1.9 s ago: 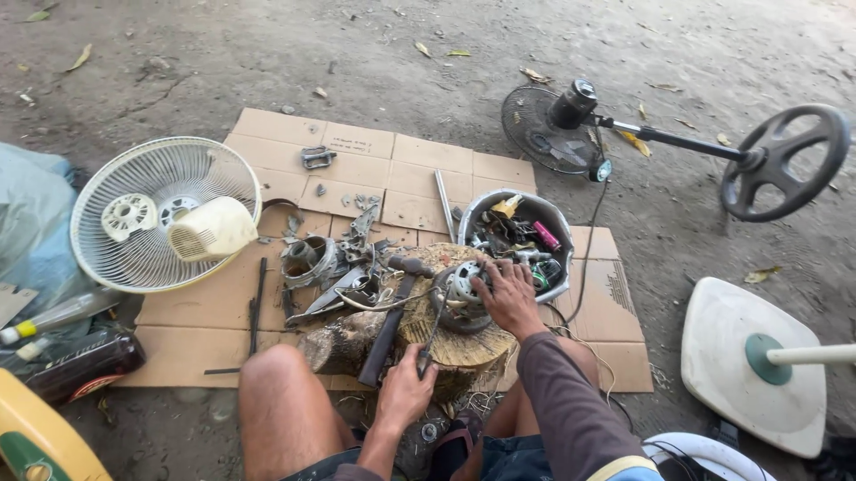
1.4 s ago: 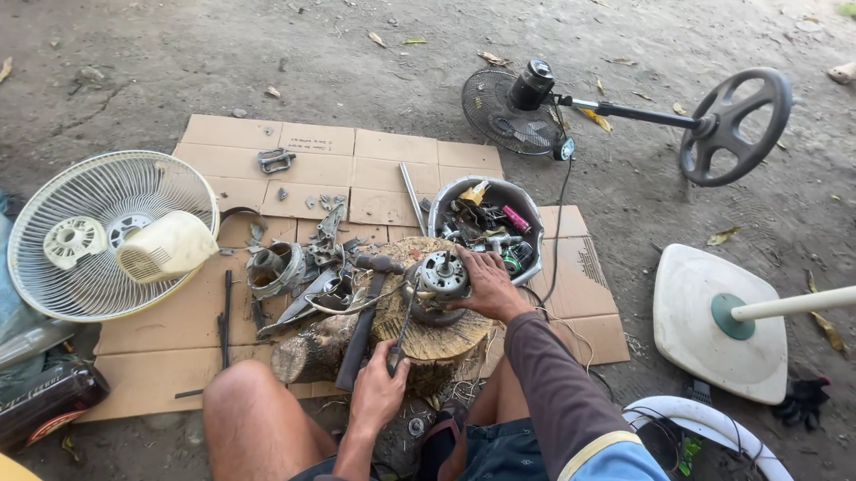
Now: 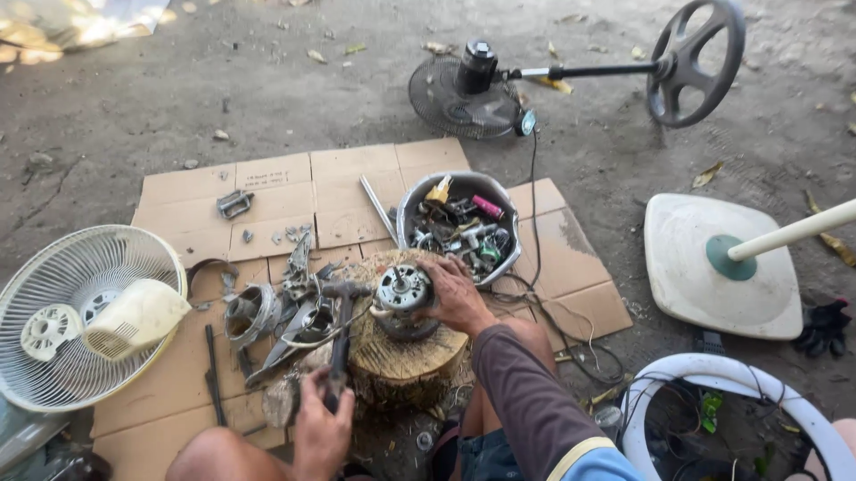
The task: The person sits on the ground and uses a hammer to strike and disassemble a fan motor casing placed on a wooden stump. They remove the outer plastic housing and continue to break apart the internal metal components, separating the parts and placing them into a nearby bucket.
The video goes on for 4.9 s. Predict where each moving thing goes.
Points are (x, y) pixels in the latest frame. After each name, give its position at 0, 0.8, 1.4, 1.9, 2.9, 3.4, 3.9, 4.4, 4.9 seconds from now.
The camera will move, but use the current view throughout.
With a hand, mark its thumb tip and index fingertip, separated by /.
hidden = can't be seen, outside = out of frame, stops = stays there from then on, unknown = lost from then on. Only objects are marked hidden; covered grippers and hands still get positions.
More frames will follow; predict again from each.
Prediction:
silver fan motor: (403, 290) (393, 295) (393, 297) (400, 261) (402, 281) stops
black-handled screwdriver: (334, 381) (358, 308) (374, 257) (380, 294) (391, 365) (398, 363) (400, 360) (399, 358) (403, 344)
left hand: (349, 392)/(333, 368) (367, 268)/(349, 273) (383, 276)/(360, 276) (390, 276)/(382, 270) (397, 379)/(389, 377) (404, 374)/(397, 369) (407, 375)/(398, 372) (401, 370)/(387, 353) (405, 362)/(395, 335)
right hand: (411, 322)/(418, 259) (406, 323)/(418, 274) (406, 323)/(412, 276) (402, 296)/(423, 245) (405, 305)/(424, 274) (408, 304)/(425, 289) (412, 311)/(424, 280) (415, 309)/(437, 271) (417, 308)/(431, 272)

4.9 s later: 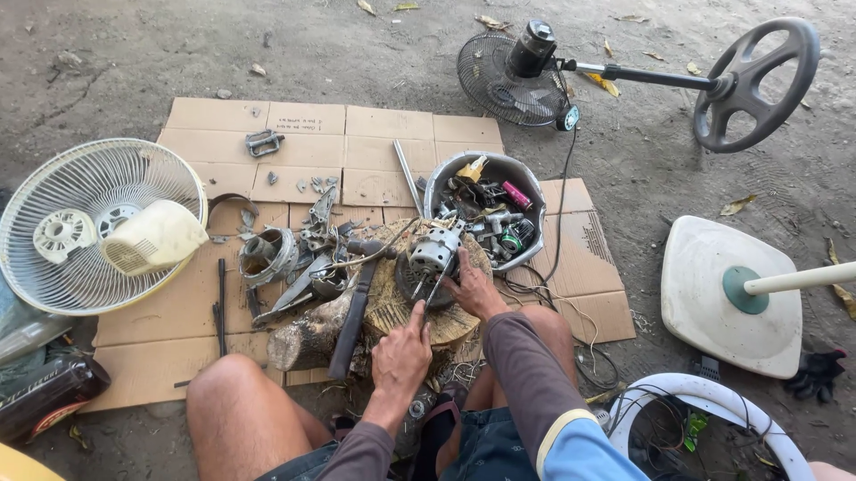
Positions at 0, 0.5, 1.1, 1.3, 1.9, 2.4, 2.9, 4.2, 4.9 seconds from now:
silver fan motor: (435, 251) (433, 248) (430, 251) (437, 252) (437, 256) (438, 258) (435, 252) (436, 270) (426, 261)
black-handled screwdriver: (424, 310) (429, 305) (421, 316) (422, 315) (423, 321) (428, 319) (411, 318) (334, 321) (319, 296)
left hand: (424, 327)/(417, 300) (432, 326)/(425, 306) (431, 327)/(414, 317) (431, 323)/(414, 327) (434, 320)/(413, 337) (435, 326)/(422, 357) (424, 322)/(410, 332) (340, 336)/(331, 331) (326, 310)/(315, 302)
right hand: (441, 278)/(460, 246) (443, 277)/(455, 251) (438, 277)/(456, 256) (429, 276)/(457, 265) (430, 279)/(461, 267) (433, 283)/(463, 271) (430, 279)/(459, 268) (445, 264)/(462, 277) (438, 254)/(450, 274)

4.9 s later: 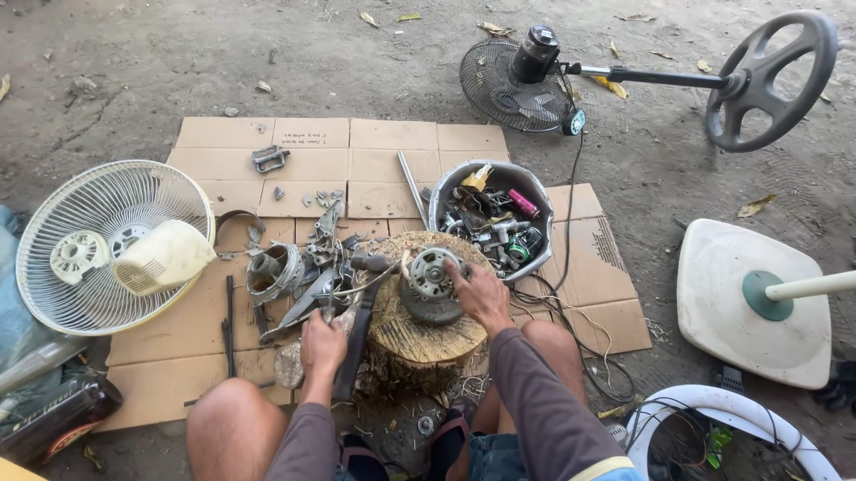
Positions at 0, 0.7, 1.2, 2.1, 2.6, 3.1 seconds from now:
silver fan motor: (432, 273) (435, 275) (448, 263) (462, 256) (477, 256) (477, 264)
black-handled screwdriver: (328, 307) (283, 331) (296, 326) (296, 326) hidden hidden
black T-handle socket wrench: (230, 330) (230, 330) (221, 329) (279, 257) (399, 287) (415, 379)
left hand: (334, 323)/(324, 314) (308, 297)/(298, 291) (232, 376)/(210, 380) (260, 306)/(264, 311) (329, 305)/(356, 311) (383, 310)/(370, 310)
right hand: (444, 266)/(457, 285) (448, 261)/(464, 285) (460, 249)/(478, 268) (485, 246)/(491, 241) (498, 247)/(497, 246) (497, 252)/(490, 234)

